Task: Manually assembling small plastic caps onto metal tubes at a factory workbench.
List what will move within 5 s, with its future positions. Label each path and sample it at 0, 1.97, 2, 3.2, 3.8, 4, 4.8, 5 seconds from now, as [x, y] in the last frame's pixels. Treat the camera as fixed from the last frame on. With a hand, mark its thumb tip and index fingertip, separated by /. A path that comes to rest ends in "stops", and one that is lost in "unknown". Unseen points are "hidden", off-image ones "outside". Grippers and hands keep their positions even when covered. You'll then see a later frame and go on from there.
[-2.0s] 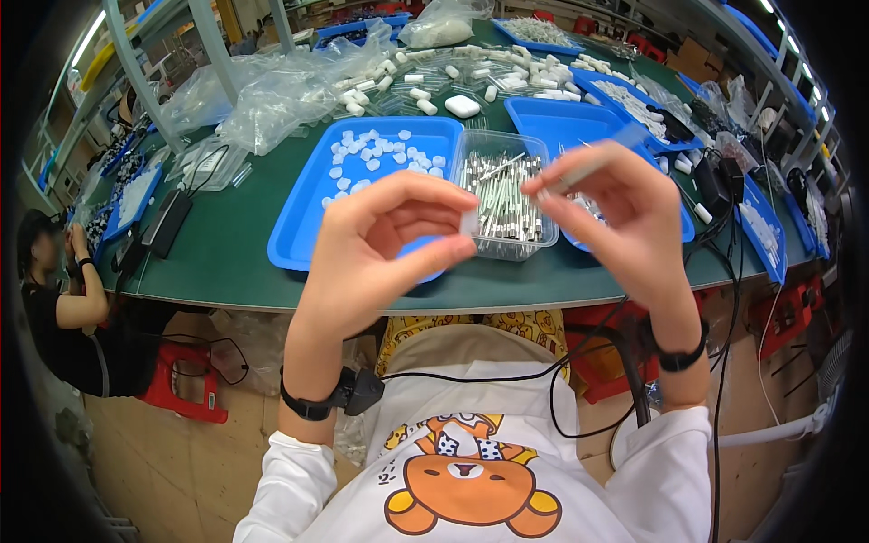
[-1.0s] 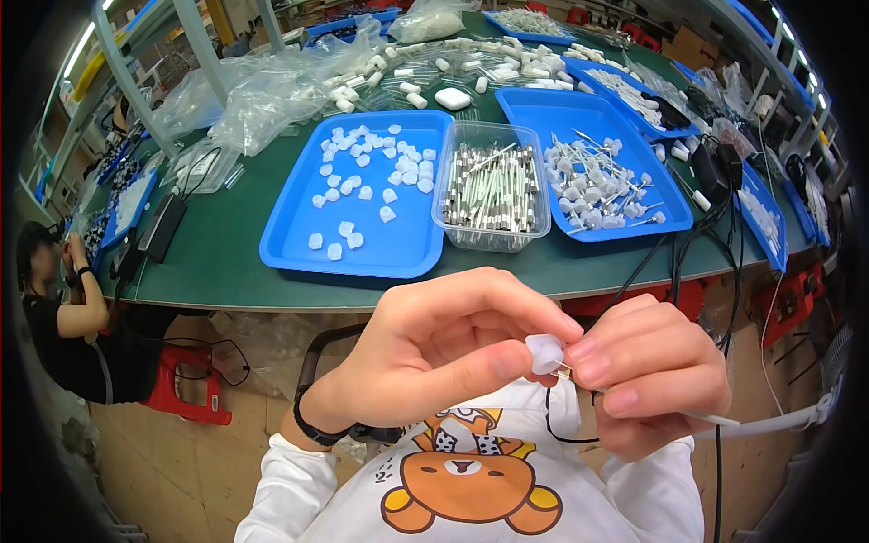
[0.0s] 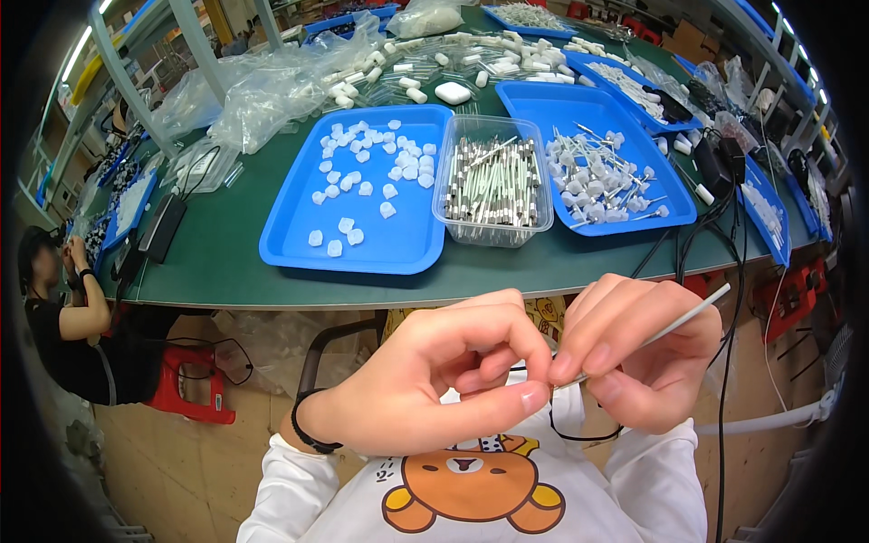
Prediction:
translucent white plastic cap: hidden [489, 289] [492, 291] [553, 384] [556, 377] [555, 369] [549, 377] [550, 378]
thin tube with metal end: [648, 341] [688, 308] [695, 319] [664, 421] [667, 420] [660, 425] [641, 441] [636, 450]
left hand: [536, 401]/[542, 383] [494, 296]/[526, 233] [493, 292]/[528, 235] [543, 407]/[533, 338] [548, 411]/[543, 344] [550, 407]/[541, 341] [546, 411]/[522, 339] [518, 411]/[539, 345]
right hand: [591, 377]/[600, 359] [647, 380]/[660, 323] [648, 386]/[669, 327] [595, 415]/[645, 406] [596, 420]/[645, 408] [590, 434]/[632, 408] [597, 445]/[629, 429] [593, 445]/[625, 433]

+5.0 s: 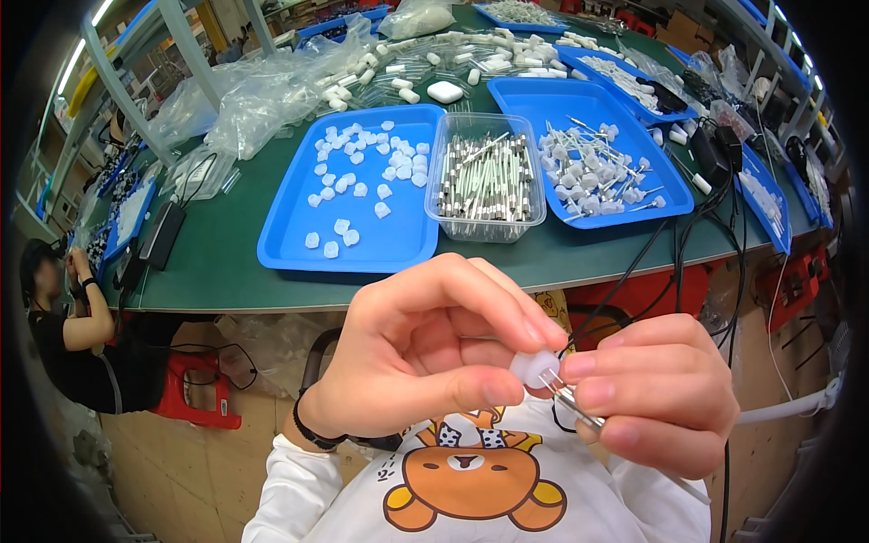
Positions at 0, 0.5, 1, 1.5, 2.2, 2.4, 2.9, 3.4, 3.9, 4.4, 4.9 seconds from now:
translucent white plastic cap: [535, 368] [530, 373] [530, 378] [524, 373] [520, 378] [522, 383] [547, 305] [530, 306] [527, 297] [511, 270] hidden
thin tube with metal end: [627, 441] [595, 454] [601, 456] [615, 437] [585, 429] [574, 420] [611, 258] [573, 251] [577, 244] [571, 234] [584, 117]
left hand: [504, 403]/[521, 335] [499, 400]/[522, 334] [500, 410]/[528, 340] [497, 395]/[525, 332] [510, 408]/[507, 339] [507, 416]/[517, 341] [511, 374]/[526, 275] [496, 309]/[509, 285] [507, 314]/[507, 276] [498, 271]/[498, 254] [425, 207]/[411, 178]
right hand: [585, 437]/[612, 423] [567, 440]/[595, 452] [570, 438]/[587, 456] [580, 428]/[587, 430] [570, 435]/[589, 430] [567, 431]/[574, 419] [591, 291]/[596, 242] [570, 282]/[549, 252] [560, 276]/[548, 249] [538, 266]/[524, 245] [598, 153]/[593, 134]

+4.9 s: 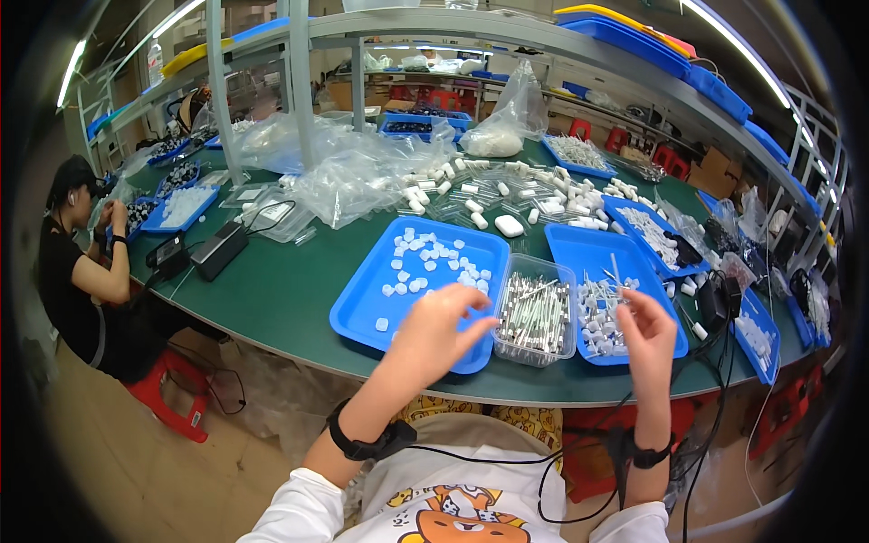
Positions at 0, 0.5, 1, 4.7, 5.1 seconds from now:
left hand: [490, 327]/[484, 302] [430, 328]/[420, 307] [415, 329]/[418, 321] unknown
right hand: [621, 310]/[621, 294] [546, 326]/[541, 306] [553, 342]/[541, 334] [570, 315]/[560, 300] [602, 372]/[603, 347]

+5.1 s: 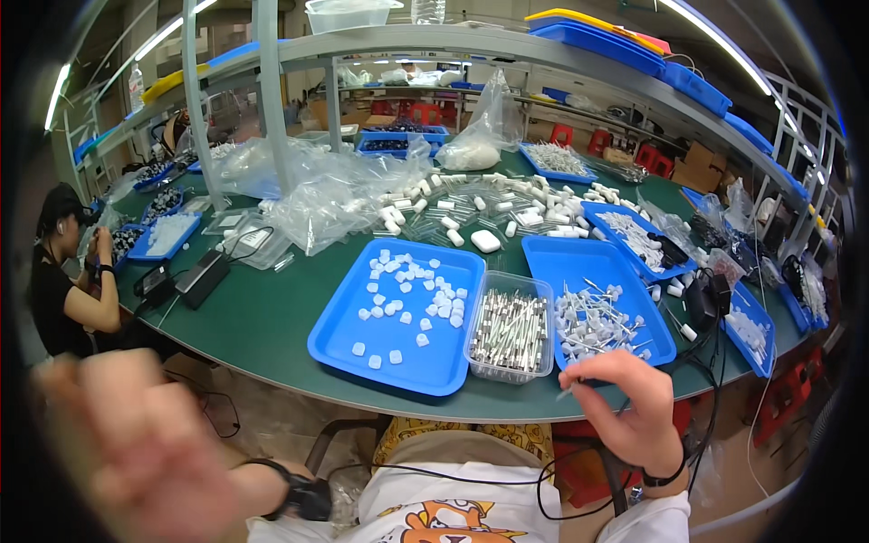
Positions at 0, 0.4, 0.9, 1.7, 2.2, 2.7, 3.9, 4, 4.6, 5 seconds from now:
translucent white plastic cap: hidden [444, 422] hidden hidden hidden [468, 445] [484, 459] [488, 458] [494, 465] [496, 466]
thin tube with metal end: [566, 391] [539, 456] [518, 465] [509, 457] [498, 452] [605, 450] [573, 472] [572, 471] [564, 490] [557, 498]
left hand: [130, 457]/[73, 370] [441, 426]/[472, 381] [507, 470]/[520, 453] [508, 469]/[501, 462] [490, 454]/[501, 446] [473, 455]/[477, 392] [490, 479]/[504, 448] [488, 477]/[504, 445] [490, 483]/[490, 454] [490, 478]/[487, 457]
right hand: [575, 395]/[573, 371] [546, 445]/[538, 406] [517, 457]/[523, 426] [511, 448]/[517, 420] [505, 447]/[500, 425] [551, 474]/[566, 445] [530, 486]/[542, 463] [529, 484]/[540, 462] [525, 483]/[540, 473] [520, 489]/[536, 480]

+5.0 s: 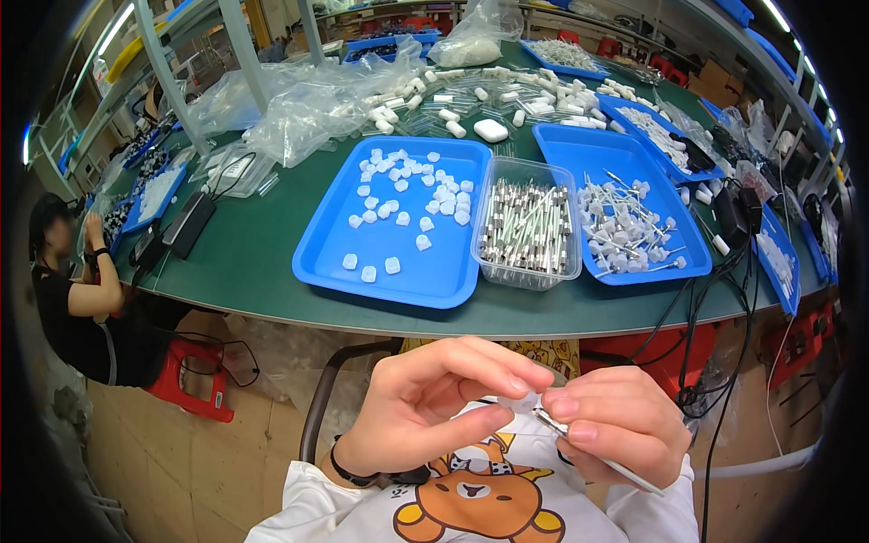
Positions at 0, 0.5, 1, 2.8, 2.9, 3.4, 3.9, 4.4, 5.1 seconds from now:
left hand: [511, 419]/[507, 390] [509, 418]/[502, 394] [506, 415]/[500, 391] [510, 406]/[510, 386] [507, 403]/[510, 381] [509, 400]/[512, 382] [507, 403]/[509, 382] [499, 407]/[517, 380] [499, 413]/[514, 388]
right hand: [549, 435]/[573, 427] [547, 437]/[575, 427] [545, 431]/[569, 418] [547, 418]/[572, 414] [552, 412]/[568, 410] [553, 420]/[567, 406] [544, 420]/[565, 416] [560, 436]/[559, 408] [541, 428]/[563, 422]

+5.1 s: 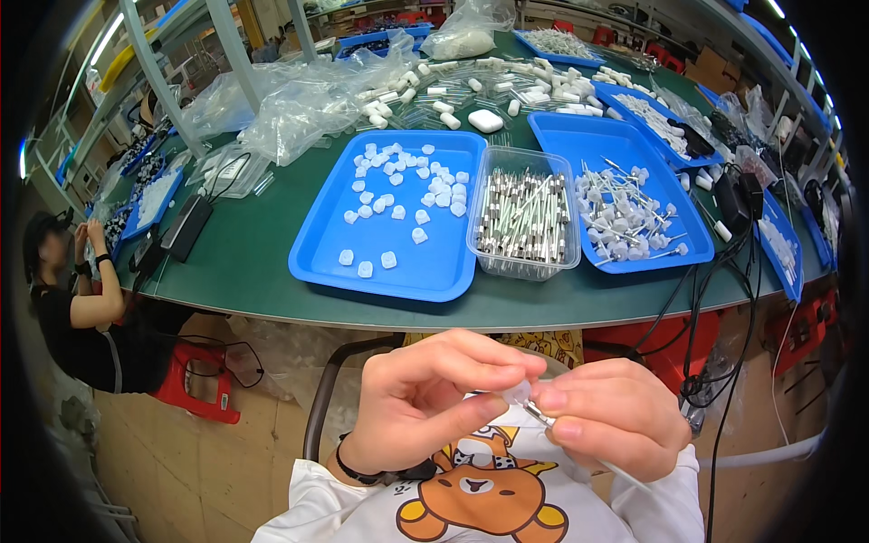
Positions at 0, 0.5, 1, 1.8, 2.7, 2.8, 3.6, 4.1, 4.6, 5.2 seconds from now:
translucent white plastic cap: [515, 392] [519, 394] [516, 394] [516, 398] [516, 394] [510, 402] [520, 411] [520, 396] [510, 376] [512, 379]
thin tube with metal end: [589, 451] [590, 452] [607, 428] hidden [587, 428] [591, 425] [590, 361] [573, 341] [558, 328] [559, 331]
left hand: [497, 409]/[511, 383] [507, 406]/[506, 386] [506, 402]/[508, 389] [506, 405]/[510, 386] [514, 396]/[517, 384] [515, 399]/[516, 389] [507, 414]/[525, 375] [498, 395]/[518, 364] [497, 383]/[510, 344] [503, 388]/[519, 351]
right hand: [540, 424]/[562, 418] [544, 440]/[569, 423] [558, 435]/[558, 399] unknown

